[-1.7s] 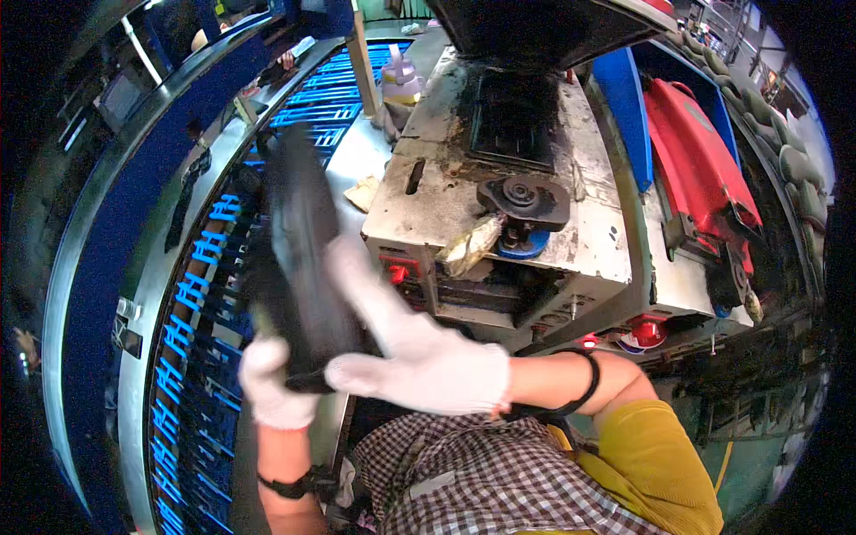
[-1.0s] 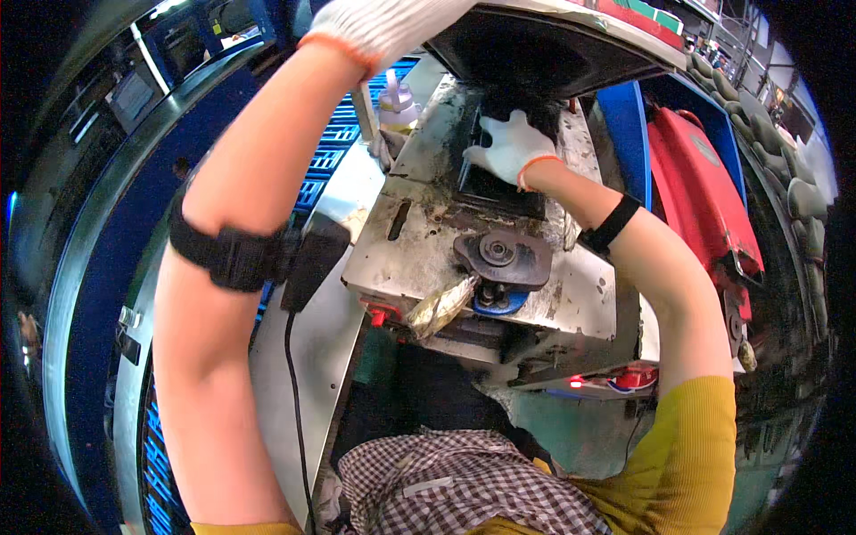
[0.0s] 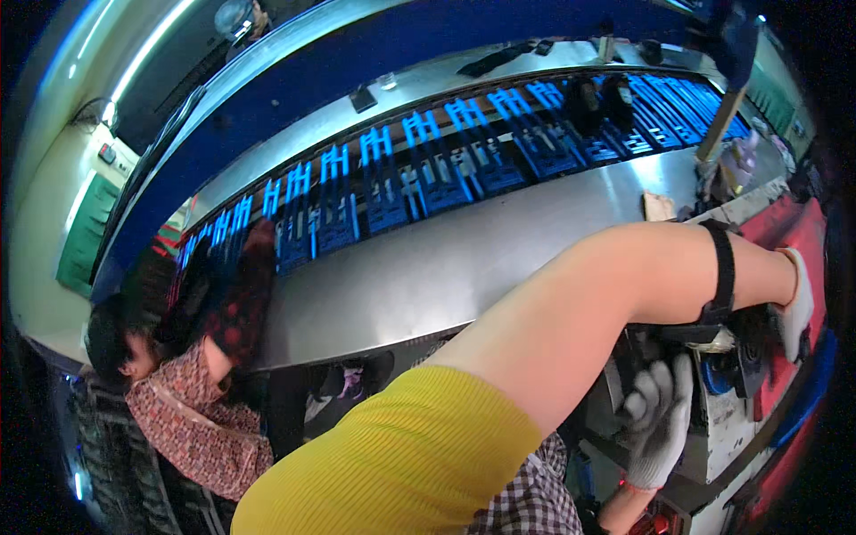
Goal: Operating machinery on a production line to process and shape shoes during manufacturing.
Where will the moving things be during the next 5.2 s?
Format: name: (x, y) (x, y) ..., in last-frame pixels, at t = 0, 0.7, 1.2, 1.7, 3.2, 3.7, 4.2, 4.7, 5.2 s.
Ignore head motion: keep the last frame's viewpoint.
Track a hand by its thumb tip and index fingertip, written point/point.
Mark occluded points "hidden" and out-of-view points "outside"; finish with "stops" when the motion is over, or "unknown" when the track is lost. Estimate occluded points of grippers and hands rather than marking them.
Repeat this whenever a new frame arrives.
black shoe: hidden hidden hidden hidden hidden (629, 195) (539, 97) (550, 109) (550, 109)
red press lid with black handle: (789, 294) (785, 281) (767, 254) (780, 269) stops
latch lever with tape-wrapped handle: (709, 342) (725, 408) (723, 398) (723, 398) (723, 398) hidden hidden hidden hidden
left hand: (784, 393)/(802, 357) (792, 355)/(793, 325) (783, 343)/(788, 302) (784, 329)/(784, 293) unknown
right hand: (691, 398)/(678, 359) (748, 414)/(738, 380) unknown

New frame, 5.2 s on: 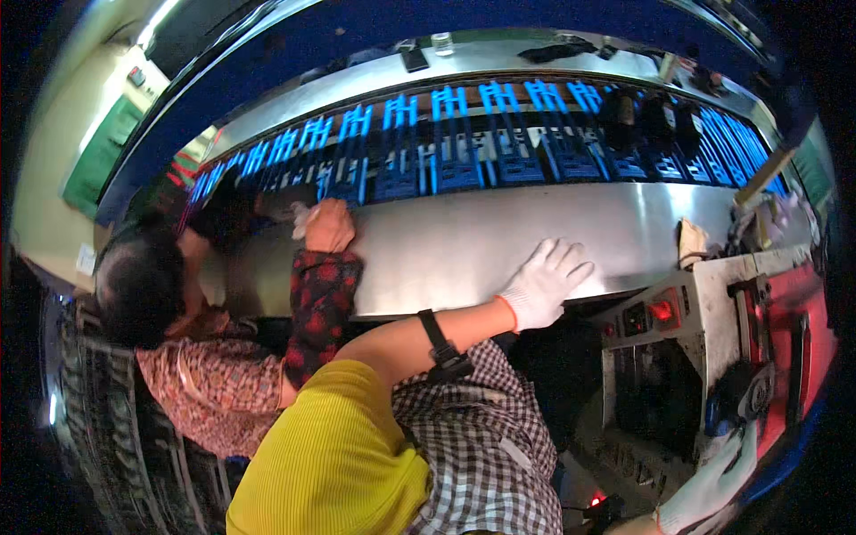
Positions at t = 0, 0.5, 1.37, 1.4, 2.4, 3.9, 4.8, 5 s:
crumpled gray rag: (302, 218) (302, 218) (302, 218) (302, 218) (398, 163) (403, 134) hidden hidden
left hand: (563, 304)/(588, 262) (559, 303)/(582, 264) (562, 298)/(577, 264) (561, 297)/(575, 263) (373, 158)/(377, 152) (428, 199)/(399, 183) (420, 198)/(394, 185) (427, 192)/(400, 183)
right hand: (740, 433)/(754, 423) (742, 436)/(753, 423) (741, 434)/(750, 422) (740, 433)/(750, 421) (454, 218)/(456, 173) (408, 139)/(424, 131) (453, 149)/(461, 145) (435, 141)/(442, 138)

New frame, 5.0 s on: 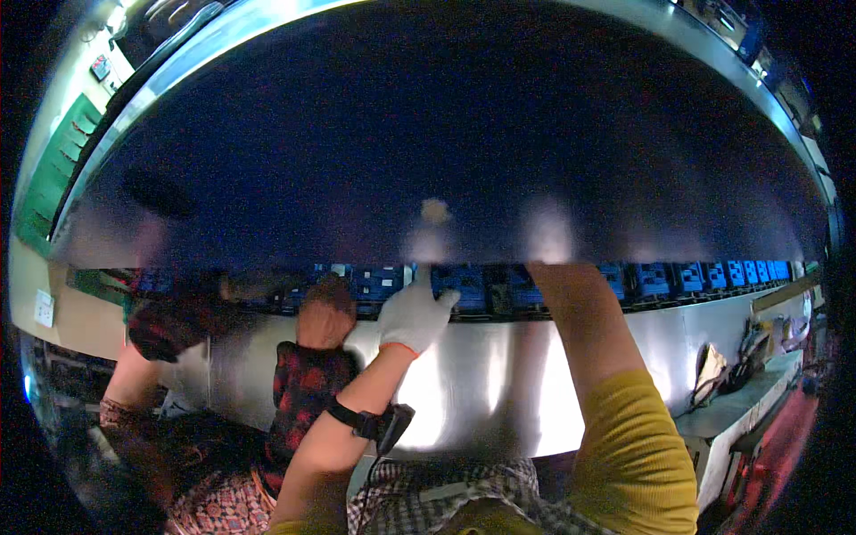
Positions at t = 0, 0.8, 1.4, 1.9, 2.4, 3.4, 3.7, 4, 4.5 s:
crumpled gray rag: hidden hidden hidden hidden (475, 295) (451, 241) (408, 248) (390, 264) (396, 217)
left hand: (457, 293)/(421, 265) (457, 292)/(429, 255) (466, 292)/(440, 255) (464, 298)/(436, 260) (439, 289)/(425, 254) (458, 296)/(433, 249) (397, 299)/(375, 280) (392, 298)/(373, 295) (404, 305)/(387, 292)
right hand: (470, 210)/(478, 203) (539, 192)/(541, 175) (552, 195)/(545, 184) (532, 227)/(531, 216) (493, 287)/(492, 273) (451, 249)/(452, 238) (411, 246)/(419, 245) (399, 264)/(409, 262) (405, 212)/(418, 211)

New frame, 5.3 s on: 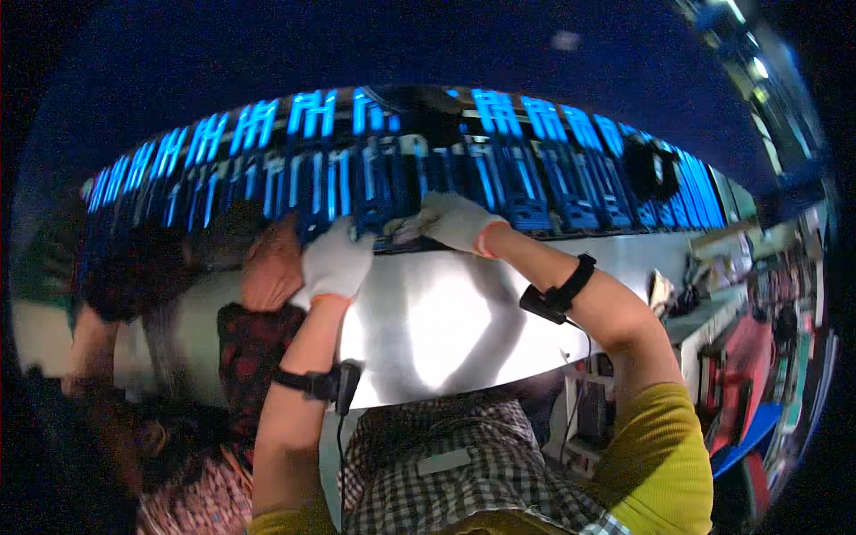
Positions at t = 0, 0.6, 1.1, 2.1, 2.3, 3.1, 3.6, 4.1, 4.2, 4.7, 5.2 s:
black shoe: (421, 111) (421, 111) (421, 111) (421, 111) (421, 111) (421, 111) (474, 137) (520, 164) (576, 236) outside outside
crumpled gray rag: (408, 229) (520, 195) (587, 177) hidden hidden (533, 280) (518, 298) stops
left hand: (371, 232)/(348, 222) (357, 254)/(336, 240) (368, 232)/(353, 214) (342, 251)/(334, 232) (339, 262)/(330, 243) (369, 233)/(358, 215) (360, 243)/(351, 223) (464, 168)/(481, 171) (533, 183)/(557, 199) (641, 506)/(677, 477) unknown
right hand: (422, 222)/(416, 216) (502, 150)/(500, 144) (585, 197)/(579, 186) (584, 192)/(588, 179) (572, 206)/(578, 191) (544, 294)/(543, 272) (433, 139)/(441, 120) (526, 209)/(530, 179) (565, 271)/(583, 223) (665, 520)/(662, 503) outside

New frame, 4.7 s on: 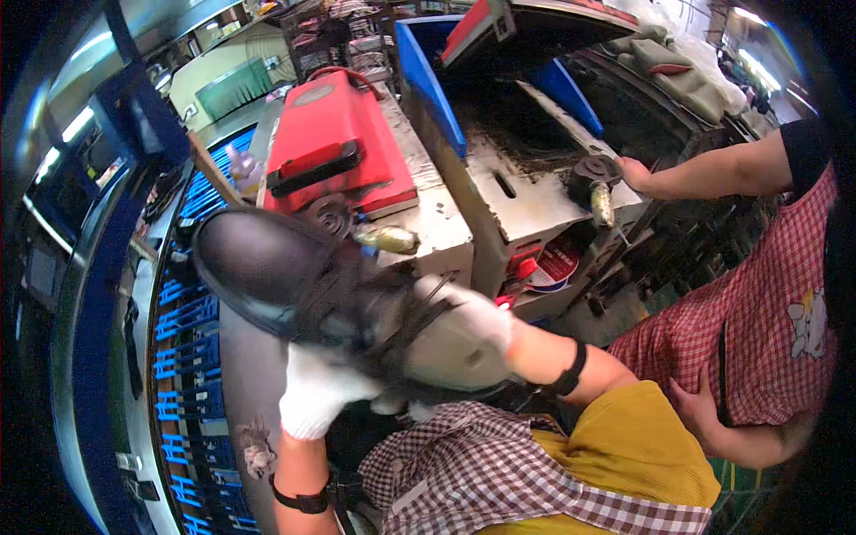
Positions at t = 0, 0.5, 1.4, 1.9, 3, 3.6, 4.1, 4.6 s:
black shoe: (341, 305) (557, 106) (530, 103) hidden hidden hidden hidden hidden
red press lid with black handle: (332, 144) (332, 144) (332, 144) (332, 144) (332, 144) (332, 136) (362, 100) (324, 46)
red press lid with black handle: (535, 24) (535, 24) (539, 23) (542, 100) (500, 92) stops
latch lever with tape-wrapped handle: (388, 239) (388, 239) (388, 239) hidden hidden (336, 300) (308, 284) (308, 284)
latch lever with tape-wrapped handle: (602, 205) (602, 205) (602, 205) (590, 201) (612, 182) stops
left hand: (368, 359)/(345, 287) (429, 61)/(358, 29) outside (556, 86)/(557, 65) (447, 156)/(441, 130) (356, 164)/(342, 161) (307, 96)/(301, 86) (293, 111)/(258, 80)
right hand: (402, 286)/(354, 332) (560, 94)/(550, 80) (524, 115)/(517, 102) (573, 235)/(572, 206) (567, 227)/(565, 217) (326, 258)/(329, 289) (341, 263)/(328, 253) (335, 126)/(326, 127)

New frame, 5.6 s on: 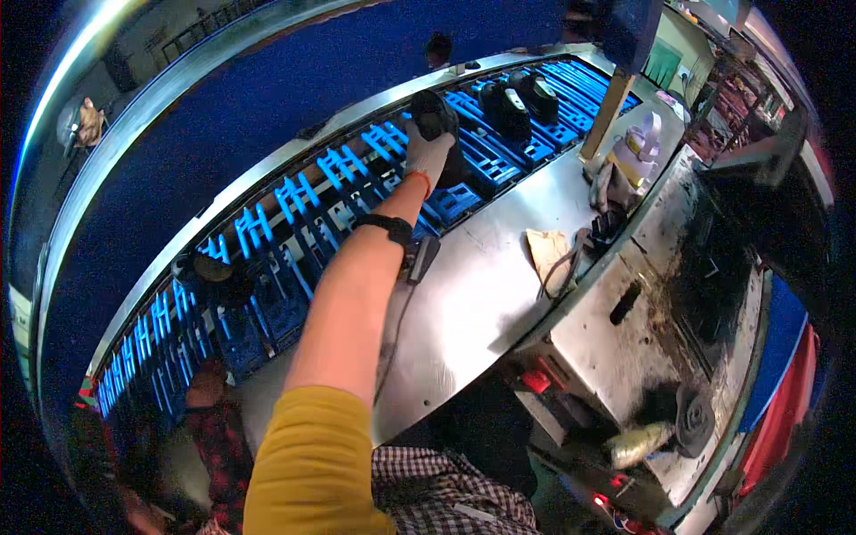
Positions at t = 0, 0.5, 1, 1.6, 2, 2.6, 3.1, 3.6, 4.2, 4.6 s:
black shoe: (221, 278) (221, 278) (211, 286) (741, 361) (721, 291) (781, 369) hidden hidden hidden hidden
red press lid with black handle: (776, 154) (776, 154) (776, 154) (776, 154) (776, 154) (764, 189) (711, 257) (735, 266) (722, 286) (722, 286)
latch lever with tape-wrapped handle: (639, 443) (639, 443) (639, 443) (639, 443) (639, 443) (639, 443) (634, 428) (684, 464) stops
crumpled gray rag: (339, 372) (339, 372) (339, 372) (339, 372) (339, 372) (339, 372) (339, 372) (339, 372) (346, 356) (351, 274)
left hand: (451, 135)/(422, 121) (308, 183)/(260, 180) (198, 247)/(206, 245) (681, 277)/(668, 260) unknown

